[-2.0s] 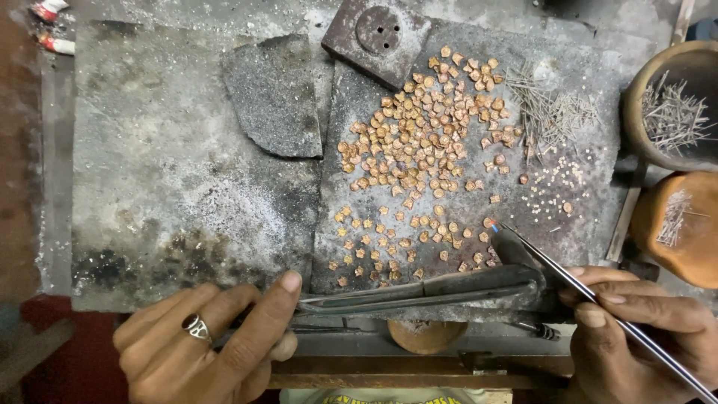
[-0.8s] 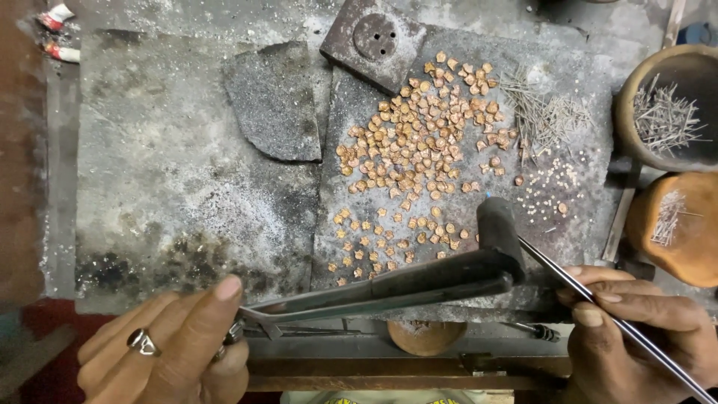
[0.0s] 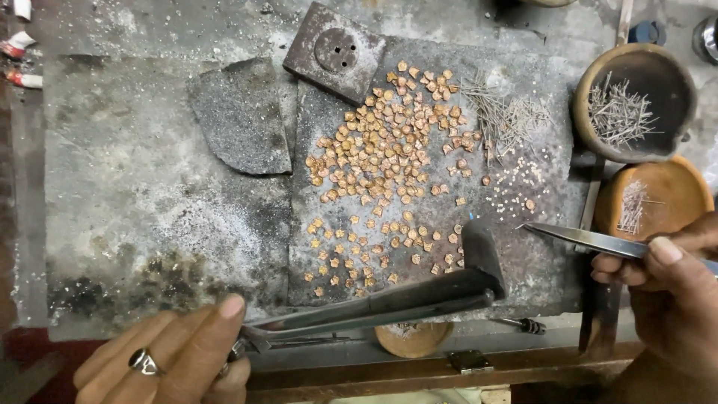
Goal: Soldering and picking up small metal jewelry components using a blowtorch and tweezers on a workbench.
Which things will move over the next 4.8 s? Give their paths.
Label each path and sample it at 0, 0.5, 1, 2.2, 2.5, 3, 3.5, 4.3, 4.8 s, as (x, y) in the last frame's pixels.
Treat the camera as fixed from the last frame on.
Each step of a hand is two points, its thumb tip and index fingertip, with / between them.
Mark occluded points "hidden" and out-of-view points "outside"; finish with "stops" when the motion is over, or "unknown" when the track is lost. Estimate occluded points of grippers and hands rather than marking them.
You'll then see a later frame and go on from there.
metal blowtorch: (353, 312) (376, 307) (386, 302) (398, 293) (400, 292) (350, 300) (352, 315) (356, 315) (362, 315)
long steel tweezers: (639, 250) (642, 211) (612, 298) (594, 296) (594, 295) (601, 299) (570, 309) stops
left hand: (240, 334)/(234, 297) (275, 338)/(276, 295) (283, 336)/(286, 294) (300, 335)/(297, 286) (301, 335)/(296, 287) (232, 342)/(230, 292) (246, 341)/(249, 303) (252, 344)/(251, 304) (261, 343)/(261, 306)
right hand: (664, 247)/(664, 244) (649, 183)/(659, 205) (596, 280)/(620, 284) (582, 284)/(602, 283) (583, 284)/(601, 283) (597, 295)/(584, 291) (563, 304)/(585, 312) stops

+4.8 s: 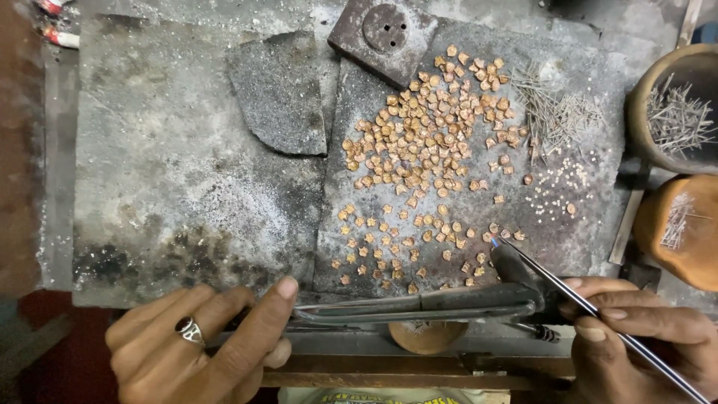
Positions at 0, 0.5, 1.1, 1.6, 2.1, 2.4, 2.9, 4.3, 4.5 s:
metal blowtorch: (393, 307) (392, 304) (382, 301) (360, 295) (339, 290) (339, 290) (353, 287) (471, 287) (472, 287)
long steel tweezers: (604, 321) (602, 319) (603, 318) (608, 322) (646, 325) (715, 269) outside (648, 322) (648, 321)
left hand: (287, 328)/(290, 289) (292, 328)/(291, 286) (271, 329)/(274, 281) (229, 339)/(223, 279) (225, 315)/(219, 264) (248, 332)/(231, 264) (261, 342)/(250, 261) (370, 317)/(372, 273) (368, 315)/(374, 272)
right hand: (592, 314)/(615, 324) (590, 317)/(612, 324) (588, 318)/(612, 324) (588, 317)/(613, 323) (621, 314)/(651, 312) (669, 242)/outside (669, 232)/(715, 235) (613, 299)/(637, 303) (612, 298)/(639, 302)

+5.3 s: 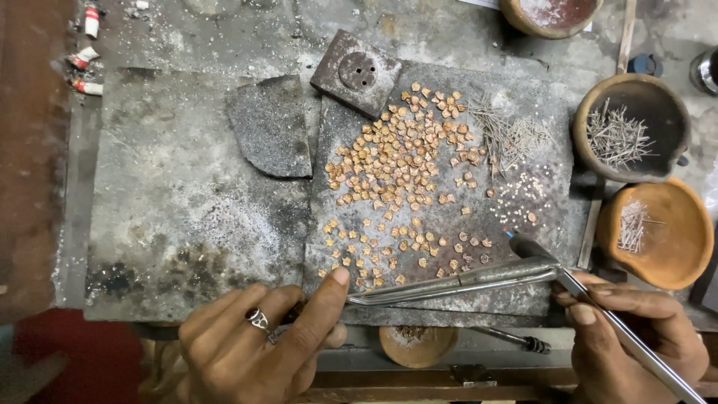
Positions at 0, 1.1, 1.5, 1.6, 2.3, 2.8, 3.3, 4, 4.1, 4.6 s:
metal blowtorch: (435, 287) (306, 277) (311, 318) (320, 332) (322, 323) (329, 316) stops
long steel tweezers: (609, 318) (613, 328) (580, 355) (575, 354) (550, 331) (532, 325) stops
left hand: (340, 326)/(345, 277) (198, 336)/(193, 284) (191, 369)/(189, 309) (204, 374)/(207, 315) (218, 355)/(229, 307) (223, 355)/(238, 304) (224, 350)/(239, 304) (229, 345)/(242, 302) (231, 345)/(244, 302) (226, 350)/(237, 303)
right hand: (583, 297)/(600, 305) (590, 320)/(601, 312) (562, 361)/(567, 344) (552, 360)/(559, 342) (529, 330)/(542, 321) (515, 327)/(526, 317) stops

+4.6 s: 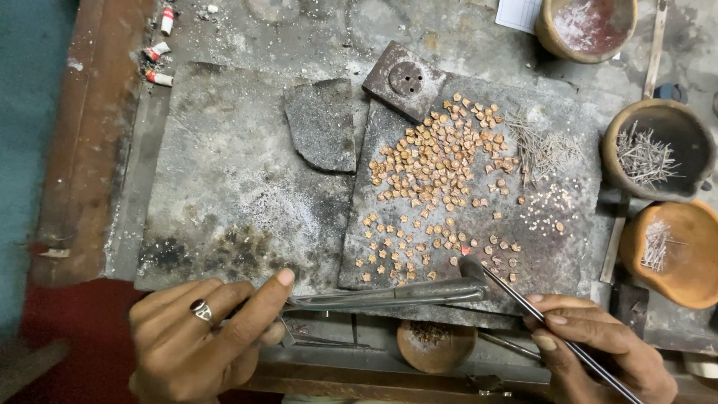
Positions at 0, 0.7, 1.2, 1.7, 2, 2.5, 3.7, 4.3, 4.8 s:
metal blowtorch: (374, 297) (328, 270) (320, 267) (314, 276) (321, 281) (353, 275) (361, 285) (363, 286) (369, 291)
long steel tweezers: (558, 333) (567, 336) (604, 340) (706, 281) (715, 255) outside (666, 308) (648, 316) (663, 302)
left hand: (278, 322)/(289, 280) (227, 314)/(221, 265) (217, 300)/(223, 257) (245, 260)/(223, 297) (260, 310)/(234, 268) (282, 316)/(271, 257) (269, 300)/(276, 263) (258, 294)/(277, 262) (270, 299)/(284, 268)
right hand: (535, 331)/(546, 322) (548, 338)/(560, 324) (579, 336)/(597, 321) (649, 257)/(678, 247) (643, 233)/(662, 216) (670, 254)/(685, 241) (626, 301)/(645, 293) (615, 317)/(635, 307) (619, 294)/(640, 285)

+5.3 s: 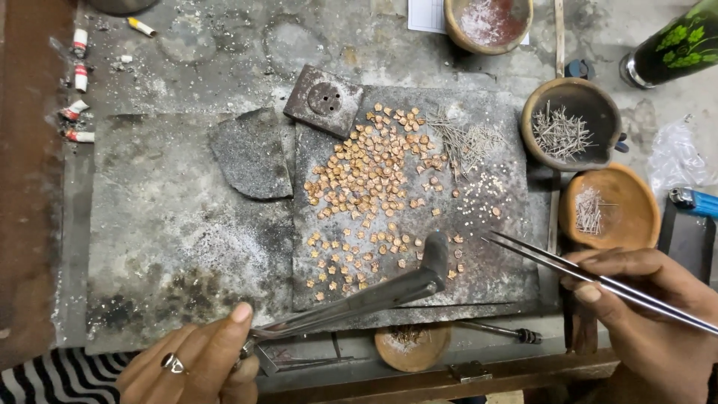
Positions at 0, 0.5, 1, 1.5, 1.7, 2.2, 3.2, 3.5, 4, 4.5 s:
metal blowtorch: (334, 311) (359, 308) (364, 307) (397, 298) (400, 296) (402, 294) (403, 294) (402, 294) (288, 304) (306, 322)
long steel tweezers: (600, 281) (593, 279) (590, 288) (592, 309) (589, 307) (586, 303) (585, 303) (582, 303) (543, 326) (493, 313)
left hand: (243, 336)/(240, 305) (277, 344)/(274, 305) (280, 341)/(278, 303) (325, 329)/(319, 292) (327, 326)/(324, 291) (325, 324)/(324, 291) (326, 335)/(324, 293) (325, 336)/(321, 294) (197, 360)/(183, 314) (213, 364)/(217, 321)
right hand: (575, 283)/(590, 270) (565, 278)/(577, 271) (573, 288)/(582, 282) (554, 292)/(572, 287) (552, 294)/(568, 289) (546, 293)/(566, 285) (546, 296)/(565, 288) (545, 297)/(565, 285) (529, 337)/(544, 320) (480, 317)/(494, 312)

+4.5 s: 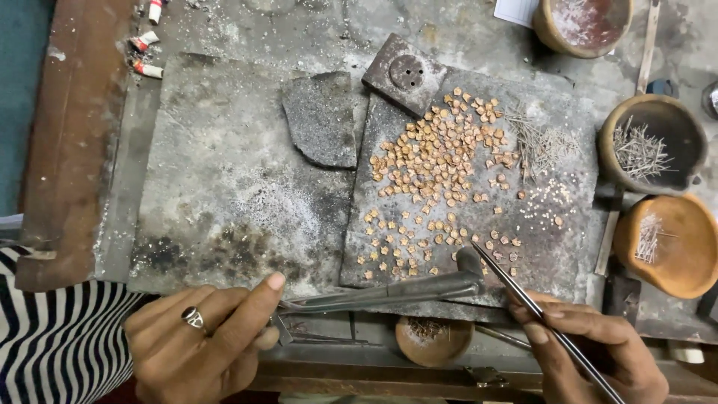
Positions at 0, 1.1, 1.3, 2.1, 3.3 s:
metal blowtorch: (368, 299) (373, 292) (373, 291) (373, 292) (342, 298)
left hand: (272, 324)/(278, 281) (279, 318)/(289, 280) (278, 318)/(290, 283) (281, 324)/(289, 281) (241, 336)/(236, 284)

